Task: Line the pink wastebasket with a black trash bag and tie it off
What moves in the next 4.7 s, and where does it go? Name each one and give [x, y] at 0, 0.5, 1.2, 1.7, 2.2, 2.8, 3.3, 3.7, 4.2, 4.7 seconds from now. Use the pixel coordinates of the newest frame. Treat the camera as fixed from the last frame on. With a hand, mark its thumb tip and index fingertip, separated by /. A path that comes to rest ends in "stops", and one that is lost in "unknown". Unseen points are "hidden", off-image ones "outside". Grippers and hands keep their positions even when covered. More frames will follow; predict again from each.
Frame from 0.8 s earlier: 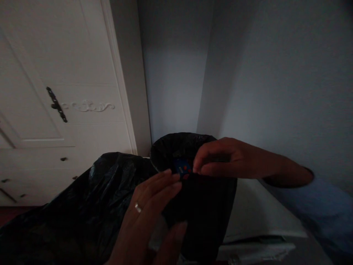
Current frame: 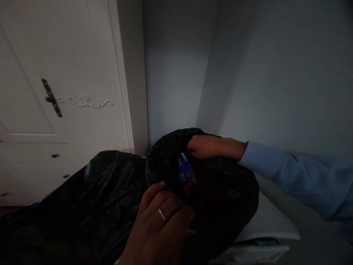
filled black trash bag: [204, 185] [192, 191] [203, 189] [202, 193] [216, 194] [212, 184] [217, 205] [225, 217] [215, 196] [221, 194]
pink perforated wastebasket: [203, 206] [191, 211] [202, 211] [204, 226] [204, 226] [204, 226] [204, 226] [204, 226] [204, 226] [210, 228]
left hand: [180, 220]/[195, 218] [159, 206]/[170, 197] [182, 197]/[187, 178] [148, 212]/[146, 202] [161, 237]/[163, 230] [139, 214]/[147, 191] [155, 249]/[157, 236] [174, 256]/[179, 257] [164, 233]/[164, 188] outside/[223, 256]
right hand: [189, 149]/[189, 154] [212, 139]/[210, 143] [226, 181]/[222, 183] [230, 200]/[234, 208] [287, 205]/[277, 197] [285, 197]/[275, 187] [288, 233]/[275, 222] [322, 247]/[271, 211] [285, 205]/[252, 165] [263, 204]/[269, 176]

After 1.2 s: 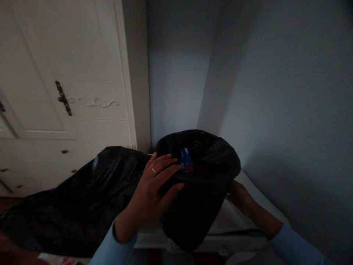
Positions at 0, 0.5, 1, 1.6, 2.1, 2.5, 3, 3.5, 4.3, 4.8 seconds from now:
filled black trash bag: [197, 180] [197, 184] [206, 181] [202, 171] [204, 187] [206, 191] [199, 176] [204, 174] [197, 160] [203, 156]
pink perforated wastebasket: [194, 195] [195, 208] [195, 208] [195, 208] [195, 208] [195, 208] [195, 208] [200, 209] [196, 202] [198, 195]
left hand: [177, 184]/[182, 167] [148, 198]/[147, 191] [158, 216]/[160, 212] [140, 196]/[147, 178] [152, 220]/[154, 212] [166, 221]/[171, 223] [159, 202]/[160, 172] [199, 251]/[202, 217] [191, 192]/[196, 189] [193, 189]/[195, 190]
right hand: [221, 175]/[218, 178] [224, 192]/[227, 199] [270, 192]/[263, 187] [266, 184]/[259, 176] [264, 212]/[255, 205] [283, 216]/[248, 192] [257, 185]/[238, 156] [249, 191]/[257, 168] [220, 168]/[220, 169] [223, 131]/[225, 123]

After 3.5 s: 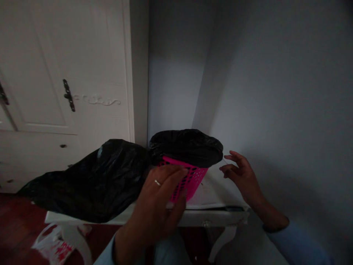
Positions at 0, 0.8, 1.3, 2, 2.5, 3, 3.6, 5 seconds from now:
filled black trash bag: [188, 147] [187, 148] [191, 143] [191, 145] [196, 146] [191, 145] [213, 136] [198, 139]
left hand: [182, 192]/[184, 170] [180, 164]/[184, 164] [181, 164]/[183, 166] [183, 161]/[182, 164] [185, 161]/[181, 164] [185, 163]/[186, 166] [191, 164]/[190, 165] unknown
right hand: [222, 168]/[230, 153] [207, 158]/[206, 159] [208, 127]/[209, 121] [218, 145]/[219, 147] [227, 135]/[229, 132] [184, 135]/[180, 129] [292, 110]/[293, 104] [248, 131]/[254, 128]

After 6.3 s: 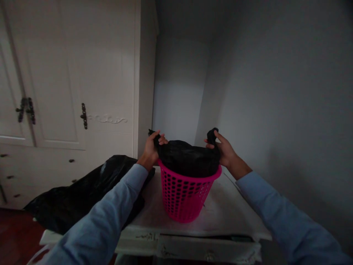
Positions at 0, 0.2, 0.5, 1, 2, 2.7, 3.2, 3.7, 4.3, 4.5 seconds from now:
left hand: [160, 133]/[162, 134] [160, 131]/[165, 130] [163, 127]/[164, 136] [183, 154]/[180, 151] [196, 148]/[186, 160] [183, 141]/[183, 150] [184, 143]/[185, 146] [186, 146]/[185, 147] [189, 148]/[186, 140] [190, 145]/[191, 142]
right hand: [212, 131]/[207, 141] [206, 139]/[203, 136] [202, 135]/[192, 135] [192, 144]/[192, 151] [186, 153]/[190, 157] [191, 145]/[190, 146] [191, 149]/[188, 149] [187, 152]/[189, 147] [187, 154]/[185, 148] [191, 150]/[188, 149]

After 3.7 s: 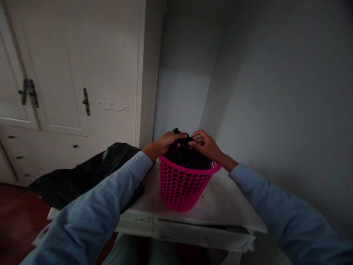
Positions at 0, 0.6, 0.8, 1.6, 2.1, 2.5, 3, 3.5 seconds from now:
filled black trash bag: [188, 155] [189, 156] [190, 156] [191, 149] [190, 147] [191, 148] [189, 153] [194, 153]
left hand: [188, 137]/[188, 138] [191, 140]/[189, 131] [192, 136]/[193, 133] [181, 129]/[179, 137] [163, 127]/[162, 127] [161, 124]/[165, 126] [189, 137]/[186, 129] [186, 140]/[188, 134]
right hand: [189, 143]/[191, 138] [189, 146]/[187, 140] [194, 142]/[190, 141] [204, 131]/[204, 131] [214, 135]/[214, 135] [219, 131]/[223, 129] [192, 137]/[193, 122] [194, 135]/[192, 133]

